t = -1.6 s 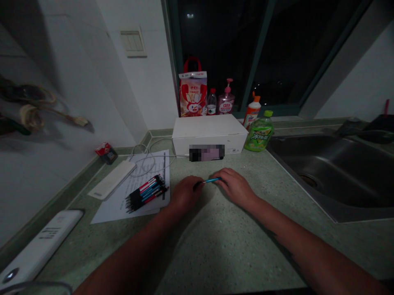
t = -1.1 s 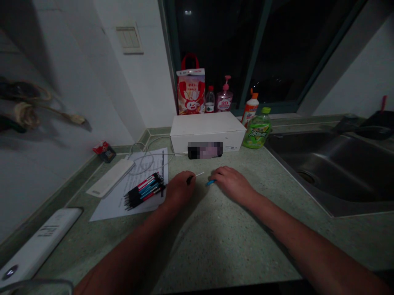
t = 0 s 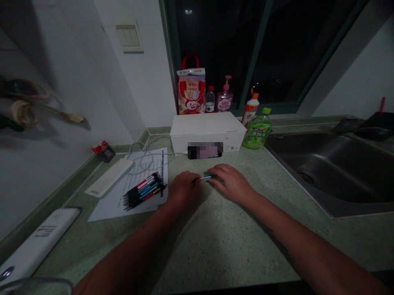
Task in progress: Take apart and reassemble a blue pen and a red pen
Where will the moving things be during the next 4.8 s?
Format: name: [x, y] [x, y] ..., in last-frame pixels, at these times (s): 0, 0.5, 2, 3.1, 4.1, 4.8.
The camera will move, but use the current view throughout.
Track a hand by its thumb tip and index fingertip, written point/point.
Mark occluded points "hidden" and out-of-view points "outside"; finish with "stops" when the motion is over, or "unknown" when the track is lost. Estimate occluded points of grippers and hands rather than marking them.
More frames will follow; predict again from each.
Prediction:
black pen grip section: [195, 182] [194, 183] [197, 182] [206, 181] [215, 192] [209, 187]
left hand: [198, 181]/[200, 181] [199, 182]/[201, 177] [200, 181]/[204, 178] [203, 183]/[206, 182] [196, 186]/[201, 185] [205, 189]/[209, 188]
right hand: [211, 180]/[207, 175] [220, 176]/[219, 178] [219, 183]/[218, 181] [212, 183]/[211, 181] [212, 196]/[211, 190] [211, 191]/[212, 187]

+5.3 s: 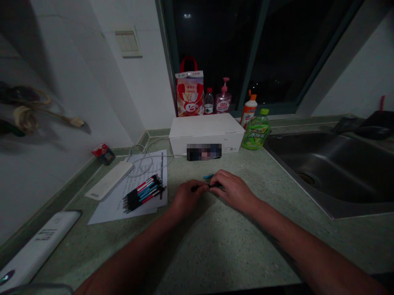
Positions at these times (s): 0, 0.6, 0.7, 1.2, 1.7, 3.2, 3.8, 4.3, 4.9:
black pen grip section: [208, 187] [208, 187] [208, 187] [207, 184] [211, 183] [213, 196] stops
left hand: [206, 187]/[208, 189] [207, 187]/[208, 191] [207, 187]/[209, 190] [204, 185]/[207, 184] [203, 184]/[206, 183] [206, 196]/[209, 195] [199, 184]/[202, 187] [201, 186]/[203, 189] [201, 182]/[203, 185]
right hand: [211, 190]/[212, 187] [210, 190]/[211, 188] [210, 191]/[211, 188] [212, 184]/[210, 184] [210, 187]/[209, 181] [216, 185]/[216, 184] [218, 185]/[218, 187] [218, 185]/[218, 188] [214, 179]/[213, 178]

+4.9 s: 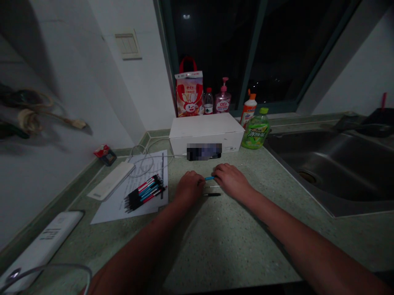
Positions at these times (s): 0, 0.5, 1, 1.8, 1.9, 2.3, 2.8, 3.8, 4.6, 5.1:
blue pen: [210, 178] [208, 181] [215, 175] [214, 177] [213, 179] [212, 175] [216, 171] [216, 173] [212, 177] [215, 175]
black pen grip section: [213, 195] [213, 195] [213, 195] [213, 195] [213, 195] [213, 195] [202, 178] [196, 175] stops
thin white ink refill: [214, 187] [214, 187] [213, 187] [205, 177] [204, 179] [201, 175] [208, 171] [208, 174] stops
left hand: [201, 182]/[203, 184] [200, 180]/[203, 182] [205, 186]/[206, 185] [195, 178]/[197, 181] [197, 179]/[199, 182] [202, 179]/[200, 170] [199, 181]/[201, 180] [193, 177]/[195, 176] stops
right hand: [214, 178]/[213, 177] [212, 182]/[212, 180] [214, 177]/[212, 175] [217, 178]/[214, 176] [215, 180]/[212, 179] [218, 178]/[208, 173] [223, 174]/[213, 171] [225, 177]/[214, 174] stops

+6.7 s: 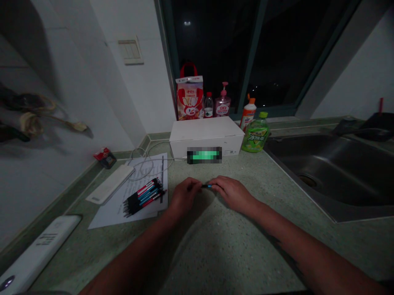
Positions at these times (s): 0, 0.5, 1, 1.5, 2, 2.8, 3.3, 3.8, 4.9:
blue pen: [209, 186] [210, 186] [209, 188] [210, 185] [214, 186] [213, 179] [213, 185] [235, 162] [237, 164]
left hand: [200, 185]/[201, 186] [200, 186]/[200, 185] [200, 186]/[201, 186] [199, 187]/[200, 186] [206, 198]/[207, 196] [206, 195]/[206, 195] [208, 200]/[207, 199] [205, 197]/[209, 189] [164, 189]/[166, 190]
right hand: [212, 187]/[208, 186] [213, 187]/[208, 187] [212, 188]/[208, 188] [214, 184]/[212, 184] [215, 175]/[213, 165] [209, 184]/[206, 170] [212, 180]/[212, 164] [231, 167]/[233, 157] [240, 170]/[240, 162]

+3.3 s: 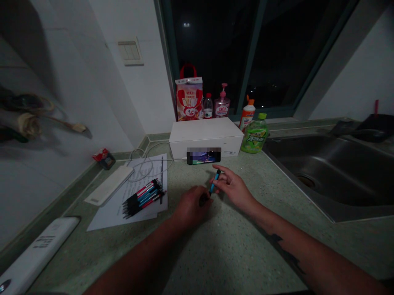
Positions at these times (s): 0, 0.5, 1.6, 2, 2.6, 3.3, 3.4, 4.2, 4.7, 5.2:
blue pen: [213, 186] [234, 163] [236, 165] stops
red pen: hidden hidden hidden hidden [207, 192] [207, 184] [207, 184] [208, 186] stops
left hand: [208, 201]/[207, 199] [205, 197]/[209, 190] [163, 189]/[166, 191] [161, 190]/[163, 191] [203, 197]/[206, 191] [197, 187]/[200, 185] [197, 186]/[200, 185] [198, 188]/[201, 185] stops
right hand: [212, 181]/[211, 165] [230, 167]/[232, 158] [239, 170]/[239, 163] [237, 168]/[239, 161] [208, 191]/[207, 191] [215, 180]/[215, 183] [215, 179]/[215, 182] [214, 182]/[210, 185] [212, 187]/[208, 188] [211, 188]/[208, 188]

